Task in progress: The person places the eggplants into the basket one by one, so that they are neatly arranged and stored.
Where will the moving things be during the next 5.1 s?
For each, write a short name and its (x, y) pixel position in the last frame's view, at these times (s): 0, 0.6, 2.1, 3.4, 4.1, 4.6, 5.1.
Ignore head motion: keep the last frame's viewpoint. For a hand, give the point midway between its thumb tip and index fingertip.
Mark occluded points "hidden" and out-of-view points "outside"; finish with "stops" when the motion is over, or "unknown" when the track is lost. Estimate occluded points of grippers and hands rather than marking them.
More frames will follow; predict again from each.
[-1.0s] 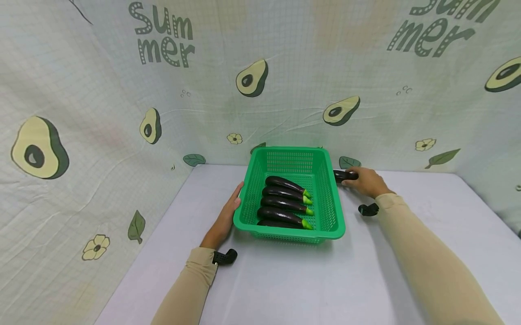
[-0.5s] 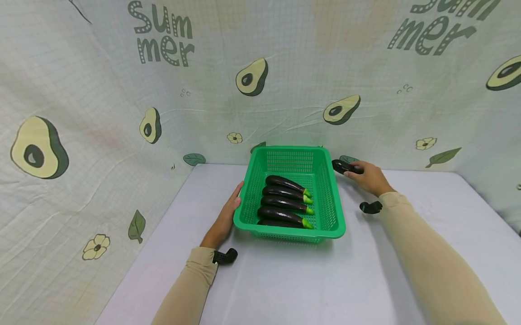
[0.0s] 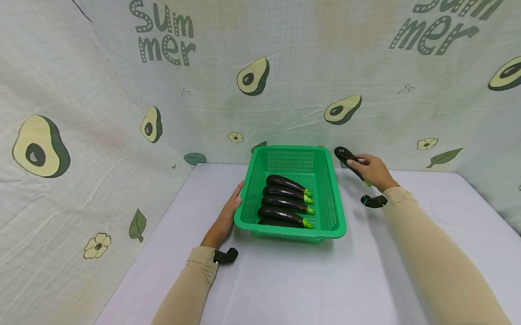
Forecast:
dark purple eggplant: (352, 163) (348, 164) (335, 153) (307, 151) (299, 152) (297, 155) (296, 156)
right hand: (356, 159) (354, 159) (337, 148) (310, 148) (300, 150) (299, 153) (299, 154)

